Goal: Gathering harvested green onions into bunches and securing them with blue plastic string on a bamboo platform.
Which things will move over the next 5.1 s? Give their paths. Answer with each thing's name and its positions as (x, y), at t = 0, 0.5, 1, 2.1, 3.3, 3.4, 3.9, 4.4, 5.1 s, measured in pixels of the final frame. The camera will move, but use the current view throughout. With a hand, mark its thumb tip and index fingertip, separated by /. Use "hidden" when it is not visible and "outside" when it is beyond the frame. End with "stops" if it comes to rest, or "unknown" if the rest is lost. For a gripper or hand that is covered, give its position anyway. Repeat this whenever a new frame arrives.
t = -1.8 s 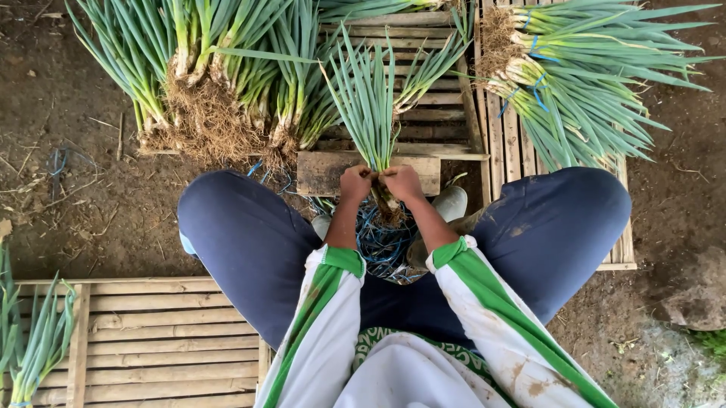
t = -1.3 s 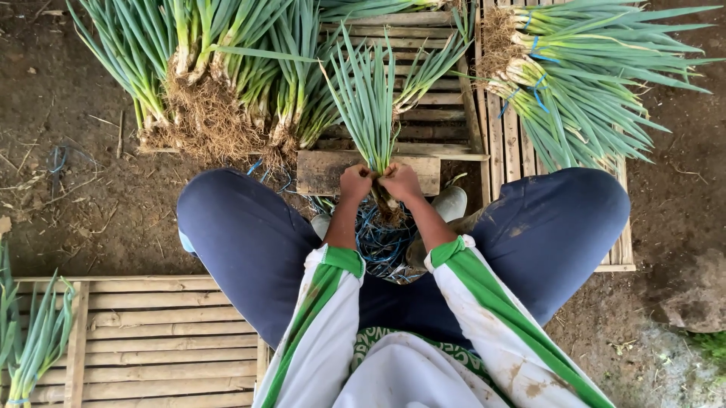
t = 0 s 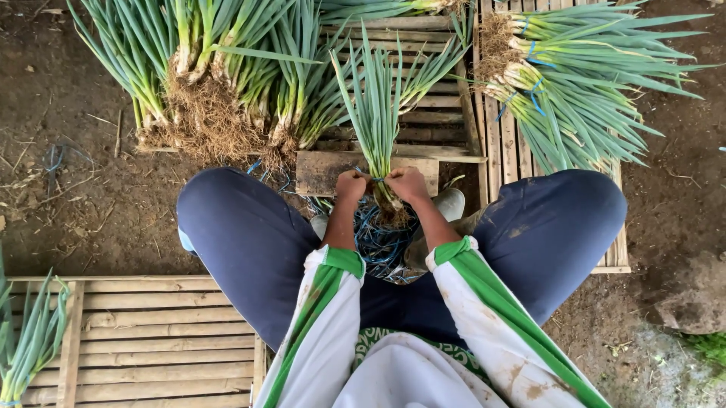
green onion bunch tied with blue string: (375, 130) (378, 131) (378, 133) (380, 127) (487, 77) (511, 113) (578, 82) (590, 75) (575, 80)
left hand: (363, 182)/(370, 180) (368, 179)/(371, 178) (363, 183)/(358, 173) (383, 190)/(368, 183) (420, 141)/(417, 110) (421, 143)/(427, 112) (429, 107)/(441, 62) (412, 103)/(418, 66) (414, 102)/(419, 82)
right hand: (387, 177)/(389, 179) (384, 178)/(387, 178) (392, 179)/(388, 179) (370, 185)/(392, 176) (419, 115)/(427, 100) (435, 105)/(451, 112) (563, 35)/(540, 82) (574, 47)/(570, 67) (550, 62)/(547, 79)

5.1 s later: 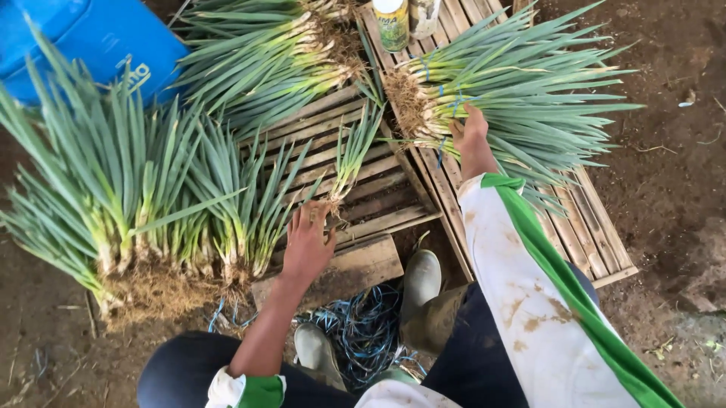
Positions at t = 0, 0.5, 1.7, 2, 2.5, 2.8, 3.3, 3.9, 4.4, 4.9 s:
green onion bunch tied with blue string: (499, 107) (489, 95) stops
loose bunch of long green onions: hidden hidden hidden hidden hidden hidden (193, 243) (202, 218) (173, 250) (242, 241)
left hand: (332, 230)/(329, 208) (268, 300)/(259, 280) (177, 313)/(177, 291) (155, 305)/(153, 281) (165, 297)/(153, 273) (168, 291)/(156, 266) (173, 285)/(167, 257) (194, 295)/(219, 273) (240, 278)/(245, 264) (279, 303)/(264, 260)
right hand: (465, 105)/(472, 115) (376, 138)/(373, 136) (326, 200)/(340, 201) (306, 228)/(311, 228) (216, 268)/(227, 263) (198, 267)/(209, 266) (221, 245)/(234, 251) (246, 296)/(261, 288) (257, 328)/(265, 282) (264, 309)/(275, 257)

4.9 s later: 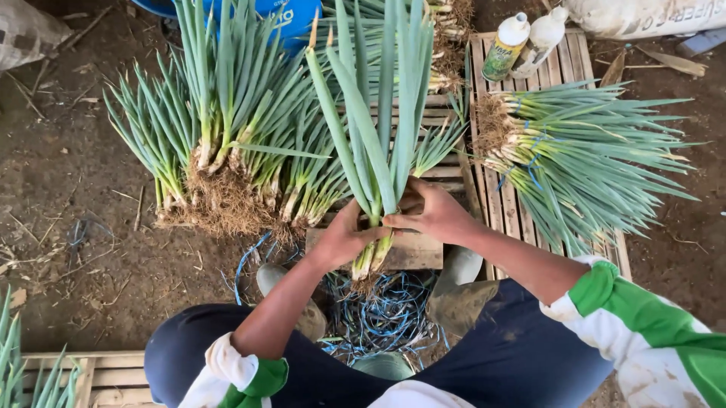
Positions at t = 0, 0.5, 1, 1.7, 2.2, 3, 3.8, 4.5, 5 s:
loose bunch of long green onions: (378, 164) (368, 158) (365, 158) (372, 164) (382, 164) (344, 178) (366, 152) (459, 117) (471, 104)
left hand: (387, 228)/(383, 189) (381, 218)/(369, 181) (375, 217)/(356, 183) (371, 224)/(359, 203) (368, 235)/(354, 211) (298, 231)/(292, 191) (378, 194)/(371, 153) (316, 213)/(305, 207) (327, 210)/(316, 199)
right hand: (384, 224)/(392, 191) (387, 199)/(404, 188) (393, 189)/(400, 189) (391, 187)/(399, 186) (430, 143)/(428, 144) (435, 152)/(433, 150) (375, 209)/(378, 180) (429, 151)/(439, 132) (442, 146)/(449, 131)

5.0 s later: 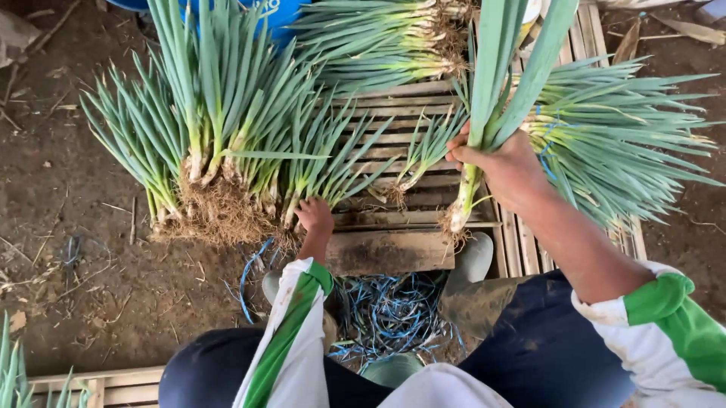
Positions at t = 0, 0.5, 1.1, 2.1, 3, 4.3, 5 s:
loose bunch of long green onions: (490, 113) (494, 127) (469, 147) (436, 160) (485, 130) (447, 154) (439, 164)
left hand: (330, 216)/(317, 205) (335, 191)/(319, 187) (372, 204)/(360, 173) (429, 246)/(405, 197) (325, 216)/(323, 215) (390, 238)/(392, 216) (392, 234)/(394, 217)
right hand: (458, 162)/(465, 143) (460, 158)/(468, 142) (429, 185)/(432, 182) (411, 202)/(423, 191) (457, 171)/(476, 164) (419, 190)/(437, 180) (402, 206)/(406, 176)

